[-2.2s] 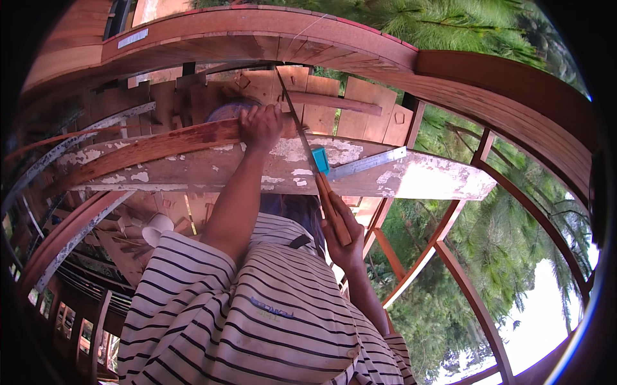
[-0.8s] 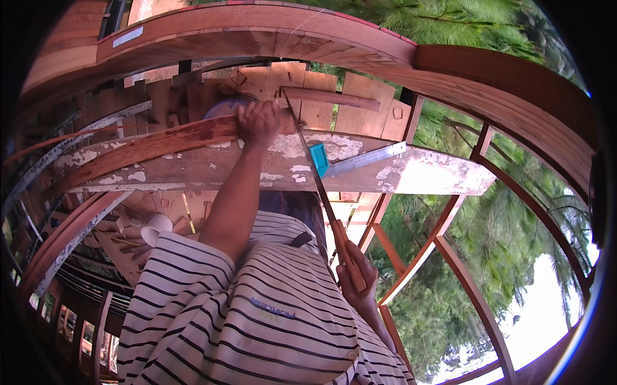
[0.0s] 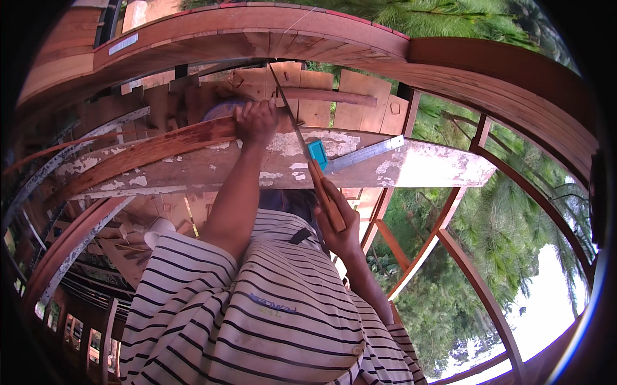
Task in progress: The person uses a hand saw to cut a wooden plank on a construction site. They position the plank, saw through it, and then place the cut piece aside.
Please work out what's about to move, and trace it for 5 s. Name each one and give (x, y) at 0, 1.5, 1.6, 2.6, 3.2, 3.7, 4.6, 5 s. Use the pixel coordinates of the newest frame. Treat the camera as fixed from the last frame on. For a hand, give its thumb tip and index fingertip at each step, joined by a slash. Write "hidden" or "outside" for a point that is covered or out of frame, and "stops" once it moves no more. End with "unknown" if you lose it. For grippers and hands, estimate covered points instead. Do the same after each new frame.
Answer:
hand saw with wooden handle: (308, 157) (303, 143) (308, 157) (319, 184) (305, 143) (312, 164) (301, 140) (324, 192)
right hand: (317, 210)/(325, 183) (313, 189)/(322, 162) (318, 214)/(327, 187) (335, 243)/(344, 214) (317, 192)/(326, 162) (324, 218)/(332, 189) (300, 188)/(314, 152) (342, 261)/(356, 229)

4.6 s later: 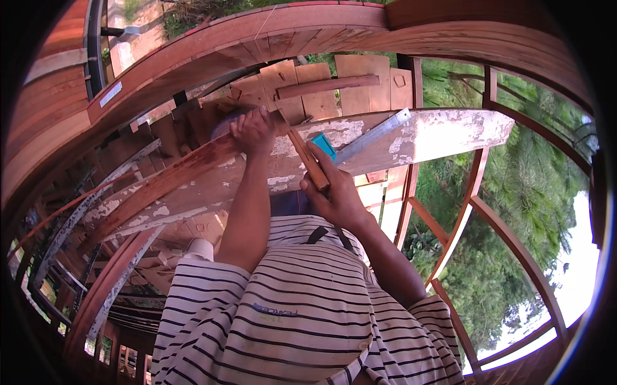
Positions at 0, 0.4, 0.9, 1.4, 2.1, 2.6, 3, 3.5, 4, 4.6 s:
hand saw with wooden handle: (294, 141) (330, 186) (341, 195) (340, 196) (309, 153) (316, 163) (331, 191) (328, 185) (330, 182) (300, 146)
long reddish-brown wooden plank: (173, 177) (171, 180) (170, 178) (175, 177) (175, 176) (176, 176) (175, 179) (184, 172) (181, 176) (174, 178)
right hand: (304, 188)/(310, 148) (361, 252)/(369, 218) (369, 257)/(377, 225) (365, 257)/(372, 225) (332, 201)/(334, 172) (338, 213)/(341, 184) (360, 254)/(362, 225) (345, 249)/(346, 216) (351, 251)/(351, 216) (330, 195)/(327, 162)

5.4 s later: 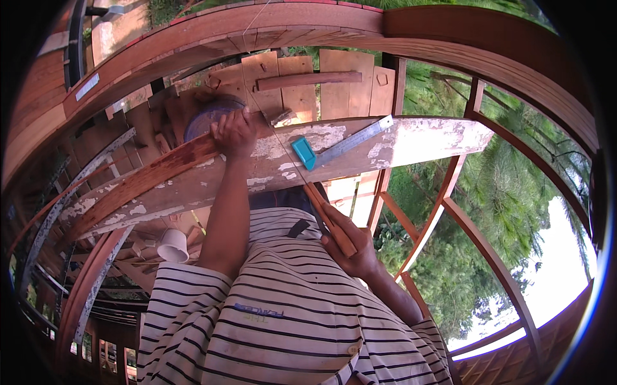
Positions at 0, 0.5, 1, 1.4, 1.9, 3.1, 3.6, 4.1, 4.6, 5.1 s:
hand saw with wooden handle: (303, 179) (307, 186) (300, 174) (305, 178) (285, 149) (293, 165) (296, 169) (306, 190) (303, 176) (305, 183)
long reddish-brown wooden plank: (151, 176) (159, 172) (165, 172) (168, 174) (172, 171) stops
left hand: (246, 109)/(243, 116) (242, 111)/(239, 115) (241, 109)/(236, 113) (240, 109)/(236, 113) (236, 110)/(231, 115) stops
right hand: (323, 240)/(327, 206) (327, 251)/(333, 208) (317, 232)/(320, 193) (321, 233)/(325, 194) (294, 208)/(297, 166) (302, 224)/(306, 182) (307, 229)/(311, 191) (315, 243)/(320, 205) (310, 234)/(314, 196) (313, 238)/(318, 198)

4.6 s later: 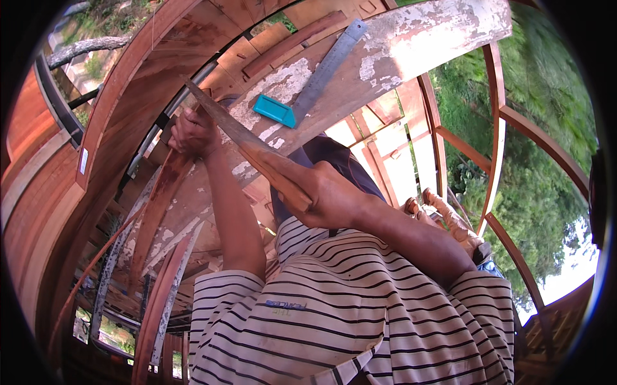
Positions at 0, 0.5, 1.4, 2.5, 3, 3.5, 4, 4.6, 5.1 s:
hand saw with wooden handle: (244, 140) (252, 146) (237, 133) (235, 132) (233, 132) (226, 126) (226, 123) (374, 115) (376, 128)
long reddish-brown wooden plank: (161, 193) (163, 196) (164, 195) (163, 194) (162, 192) (163, 193) (162, 194) (155, 211) (157, 207)
left hand: (189, 109)/(192, 116) (188, 110)/(191, 115) (189, 109)/(191, 114) (190, 109)/(192, 114) (190, 110)/(192, 113) (190, 110)/(192, 113) (190, 109)/(193, 112) (212, 102)/(205, 110) (240, 115)/(234, 108)
right hand: (294, 208)/(270, 157) (301, 211)/(277, 157) (283, 192)/(260, 143) (281, 197)/(257, 141) (277, 193)/(255, 141) (269, 185)/(246, 136) (265, 175)/(248, 133) (405, 203)/(416, 159) (394, 214)/(413, 176)

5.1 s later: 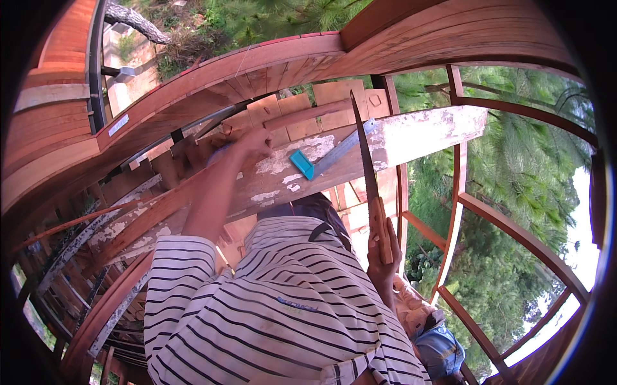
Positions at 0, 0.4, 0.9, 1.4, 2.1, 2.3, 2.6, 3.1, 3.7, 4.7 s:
hand saw with wooden handle: (371, 188) (386, 192) (392, 198) (369, 194) (333, 192) (331, 192) (333, 191) (338, 193) (306, 200) (295, 190)
long reddish-brown wooden plank: (174, 200) (175, 203) (165, 209) (167, 205) (165, 203) (166, 204) (166, 206) (166, 212) (168, 213) (180, 205)
left hand: (271, 157)/(268, 150) (269, 157)/(265, 150) (263, 156)/(257, 145) (265, 157)/(262, 149) (267, 151)/(268, 147) (268, 153)/(268, 146) (269, 154)/(261, 141) (249, 159)/(242, 143) (247, 153)/(240, 141) (248, 155)/(244, 145)
right hand: (374, 240)/(387, 219) (381, 242)/(400, 225) (386, 245)/(399, 230) (396, 248)/(390, 255) (382, 252)/(378, 249) (381, 251)/(377, 248) (382, 247)/(378, 253) (355, 245)/(362, 216) (324, 247)/(326, 214) (311, 238)/(308, 203)

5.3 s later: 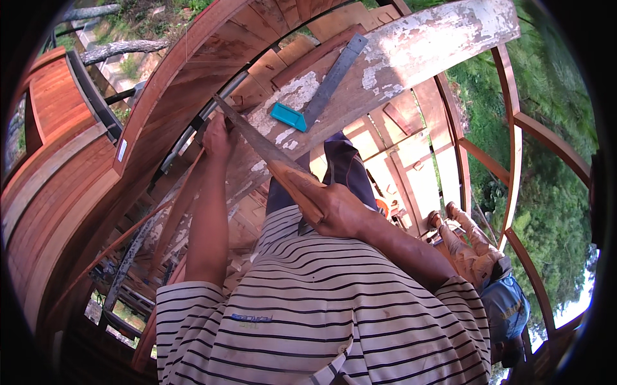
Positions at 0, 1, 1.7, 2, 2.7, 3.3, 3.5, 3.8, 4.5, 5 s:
hand saw with wooden handle: (270, 156) (262, 145) (268, 145) (264, 139) (267, 143) (451, 103) (430, 72) (412, 60) stops
long reddish-brown wooden plank: (184, 199) (186, 196) (185, 198) (185, 199) (184, 200) (191, 192) (192, 169) (193, 183) (198, 198) (184, 261)
left hand: (238, 124)/(229, 116) (238, 120)/(229, 118) (236, 126)/(226, 119) (235, 126)/(225, 121) (236, 125)/(227, 121) (245, 125)/(246, 111) (240, 126)/(241, 116) (238, 139)/(235, 136) (240, 151)/(226, 154) (251, 184)/(241, 191)
right hand: (306, 209)/(289, 167) (295, 200)/(275, 159) (301, 200)/(282, 158) (296, 196)/(278, 155) (292, 186)/(278, 148) (387, 142)/(401, 121) (356, 97)/(362, 79) (339, 84)/(346, 64) (318, 110)/(324, 86) (260, 167)/(248, 190)

